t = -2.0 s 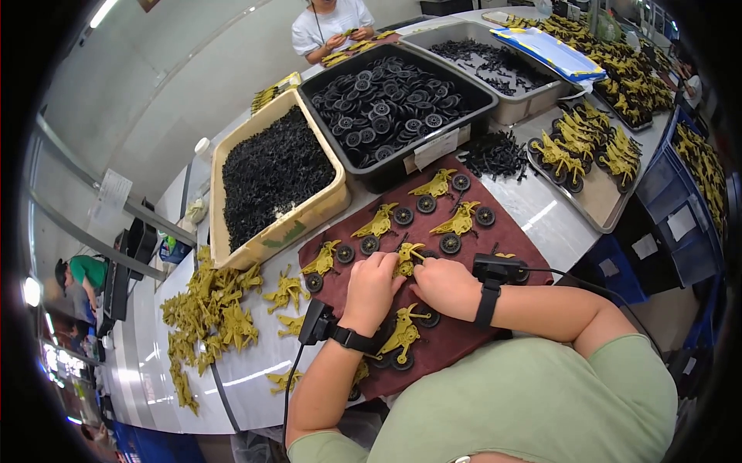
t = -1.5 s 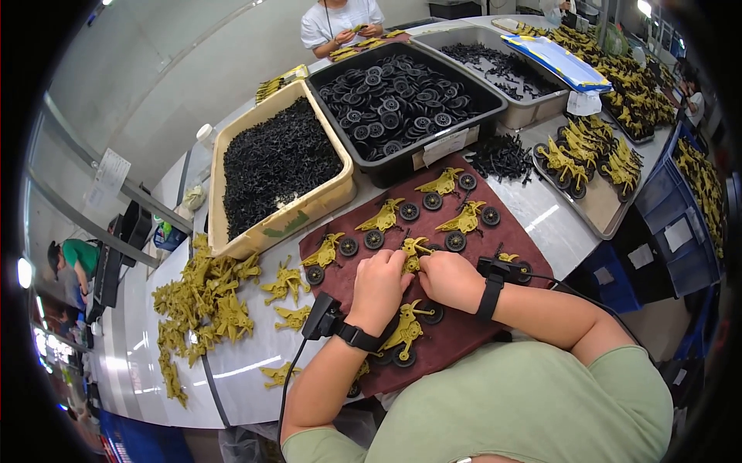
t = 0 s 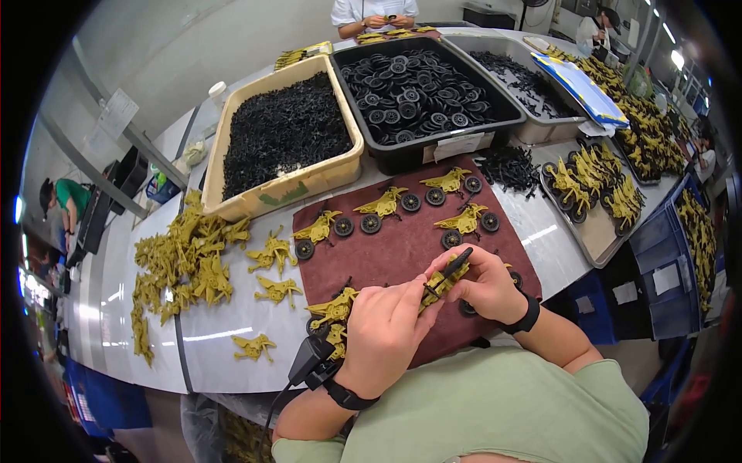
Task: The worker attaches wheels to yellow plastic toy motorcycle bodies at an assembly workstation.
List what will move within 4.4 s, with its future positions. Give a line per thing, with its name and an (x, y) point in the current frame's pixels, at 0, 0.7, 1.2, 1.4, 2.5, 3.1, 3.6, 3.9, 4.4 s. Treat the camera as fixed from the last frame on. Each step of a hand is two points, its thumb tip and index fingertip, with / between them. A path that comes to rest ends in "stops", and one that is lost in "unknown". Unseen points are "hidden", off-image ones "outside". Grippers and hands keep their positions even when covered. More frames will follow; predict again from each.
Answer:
yellow toy motorcycle: (438, 285) (451, 293) (444, 311) (440, 295) (423, 285) (433, 307) (369, 265) (359, 273) (359, 273)
left hand: (432, 306)/(426, 282) (428, 316)/(435, 288) (404, 325)/(427, 301) (427, 312)/(425, 287) (423, 317)/(423, 298) (423, 321)/(419, 301) (359, 284)/(362, 264) (310, 310)/(320, 279) (250, 357)/(239, 341)
right hand: (443, 299)/(437, 268) (445, 306)/(441, 277) (438, 318)/(440, 293) (439, 312)/(436, 279) (436, 313)/(444, 309) (435, 322)/(437, 291) (443, 280)/(441, 245) (453, 277)/(449, 249) (504, 206)/(498, 193)

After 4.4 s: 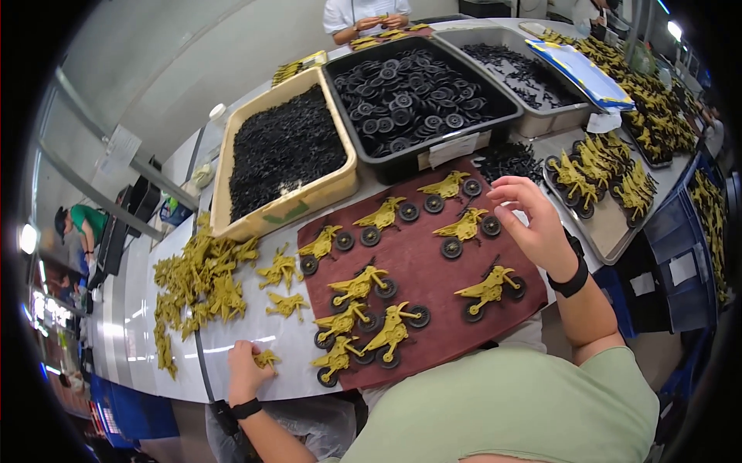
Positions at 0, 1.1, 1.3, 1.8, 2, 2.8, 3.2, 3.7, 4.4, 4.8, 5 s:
yellow toy motorcycle: (463, 227) (463, 227) (463, 227) (470, 225) (472, 219) (466, 223) (468, 224) (464, 224) (476, 245) (475, 249) (453, 234)
yellow motorcycle body shell: (264, 359) (449, 352) (454, 350) (482, 220) (487, 213) (481, 216) (483, 217) (479, 217) hidden hidden hidden
left hand: (266, 367)/(255, 353) (439, 364)/(448, 344) (440, 361)/(450, 343) (453, 232)/(459, 195) (460, 243)/(464, 210) (454, 247)/(450, 223) (458, 249)/(453, 226) (458, 244)/(453, 225) (472, 264)/(468, 239) (469, 268)/(465, 246) (445, 261)/(453, 239)
right hand: (498, 212)/(491, 198) (476, 226)/(469, 221) (475, 228)/(467, 221) (471, 236)/(458, 219) (470, 219)/(462, 207) (483, 200)/(481, 195) (482, 205)/(480, 201) (491, 210)/(473, 198) (478, 256)/(462, 237) (477, 260)/(465, 244) (473, 222)/(460, 193)

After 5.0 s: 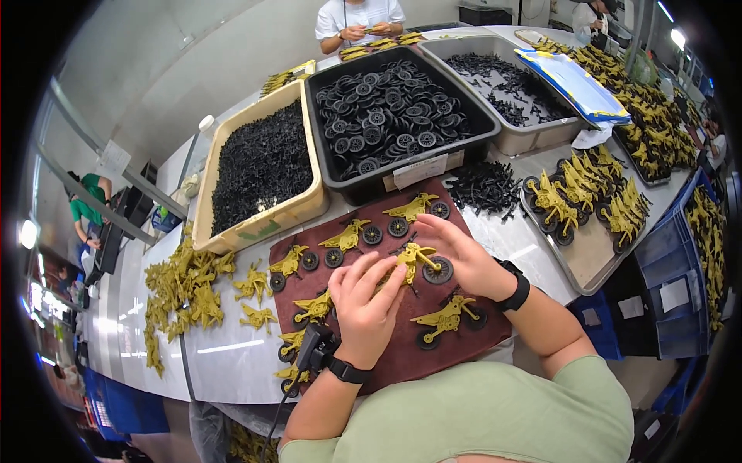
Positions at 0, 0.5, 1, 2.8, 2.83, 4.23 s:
yellow toy motorcycle: (409, 262) (388, 280) (365, 303) (409, 277) stops
yellow toy motorcycle: (289, 262) (289, 262) (289, 262) (289, 262) (289, 262) (321, 283)
yellow motorcycle body shell: (257, 317) (257, 317) (257, 317) (273, 286) (278, 277) hidden
left hand: (399, 289)/(404, 269) (378, 299)/(357, 266) (357, 315)/(350, 294) (270, 304)/(263, 281) (273, 297)/(267, 275) (306, 299)/(314, 279)
right hand: (431, 250)/(420, 219) (415, 287)/(398, 262) (394, 302)/(379, 280) (353, 261)/(355, 254) (350, 264)/(353, 257) (331, 289)/(314, 252)

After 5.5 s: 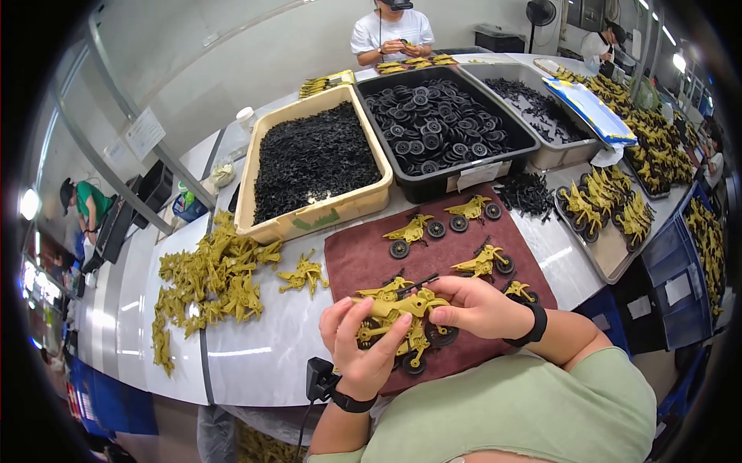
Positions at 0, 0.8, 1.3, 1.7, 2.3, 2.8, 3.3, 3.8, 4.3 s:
yellow toy motorcycle: (403, 308) (429, 312) stops
yellow toy motorcycle: (409, 230) (409, 230) (409, 230) (409, 230) (417, 226) (417, 227) (473, 245) (489, 242) (480, 249)
yellow motorcycle body shell: (301, 275) (301, 275) (302, 276) (399, 230) (413, 229) (414, 228) hidden hidden hidden
left hand: (393, 333)/(399, 315) (347, 296)/(343, 278) (290, 298)/(288, 276) (385, 253)/(382, 236) (403, 247)/(401, 231) (407, 249)/(405, 240) (464, 265)/(466, 245) (480, 263)/(478, 242) (465, 265)/(471, 241)
right hand: (442, 308)/(414, 282) (436, 298)/(442, 286) (457, 275)/(459, 251) (469, 220)/(466, 211) (487, 224)/(483, 220) (485, 230)/(481, 225) (475, 260)/(465, 236) (487, 259)/(478, 238) (484, 248)/(474, 226)

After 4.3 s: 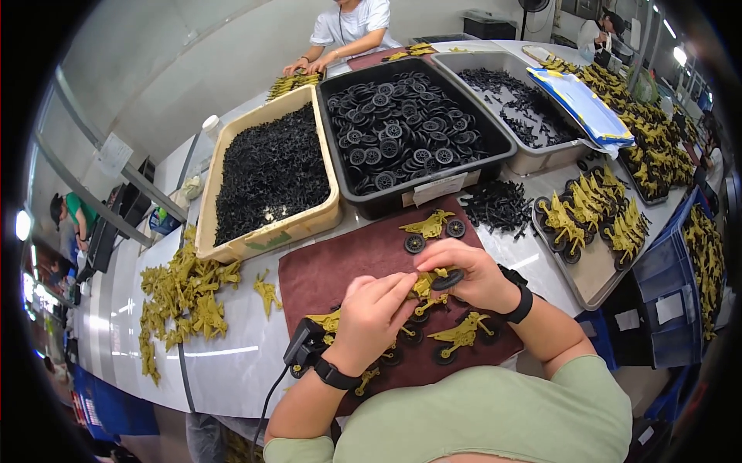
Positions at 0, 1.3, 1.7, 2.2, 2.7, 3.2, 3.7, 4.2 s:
yellow toy motorcycle: (427, 285) (402, 326) stops
yellow toy motorcycle: (428, 226) (428, 226) (428, 226) (437, 222) (436, 224) (438, 247) (434, 307) (423, 320)
yellow motorcycle body shell: (267, 293) (264, 289) (338, 252) (430, 223) (437, 223) hidden hidden hidden
left hand: (410, 301)/(414, 278) (282, 300)/(261, 299) (330, 275)/(322, 256) (419, 243)/(417, 221) (421, 242)/(418, 228) (426, 269)/(427, 253) (422, 322)/(417, 313) (419, 346)/(416, 321)
right hand: (435, 279)/(421, 258) (422, 293)/(420, 272) (472, 213)/(470, 209) (467, 214)/(465, 213) (462, 219)/(460, 215) (444, 262)/(433, 239) (438, 313)/(429, 293) (444, 324)/(431, 303)

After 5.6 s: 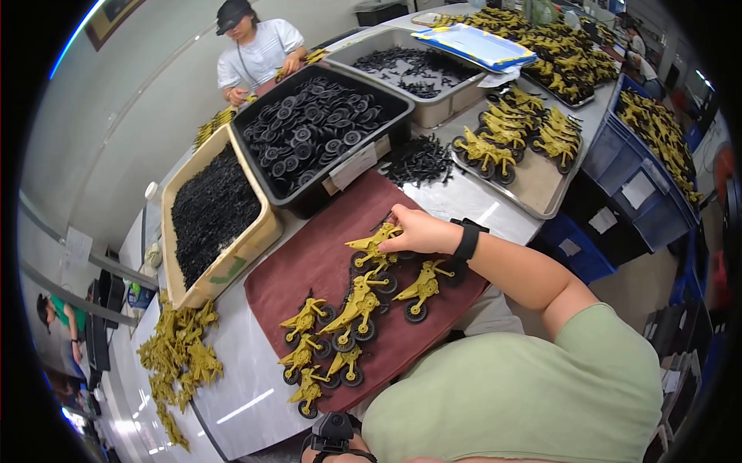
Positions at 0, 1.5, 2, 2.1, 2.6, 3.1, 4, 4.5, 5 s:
yellow toy motorcycle: (376, 260) (556, 148) (547, 156) (549, 158) (556, 153) stops
yellow toy motorcycle: (358, 301) (358, 301) (358, 301) (358, 301) (358, 301) (365, 295) (510, 185) (534, 172) (534, 169)
yellow toy motorcycle: (376, 241) (558, 140) (550, 151) (551, 153) (558, 147) stops
yellow toy motorcycle: (423, 285) (423, 285) (423, 285) (423, 285) (423, 285) (421, 291) (516, 191) (531, 176) (531, 174)
left hand: outside outside outside/(378, 358) (384, 459)/(384, 350) (400, 320)/(392, 282) (373, 317)/(353, 279) (445, 270)/(439, 227) (434, 277)/(443, 250) (425, 288)/(432, 265)
right hand: (382, 249)/(393, 222) (553, 152)/(567, 146) (545, 172)/(563, 161) (545, 175)/(562, 166) (554, 167)/(583, 155) (430, 299)/(424, 255) (518, 199)/(531, 176) (538, 177)/(560, 166) (528, 195)/(540, 164)

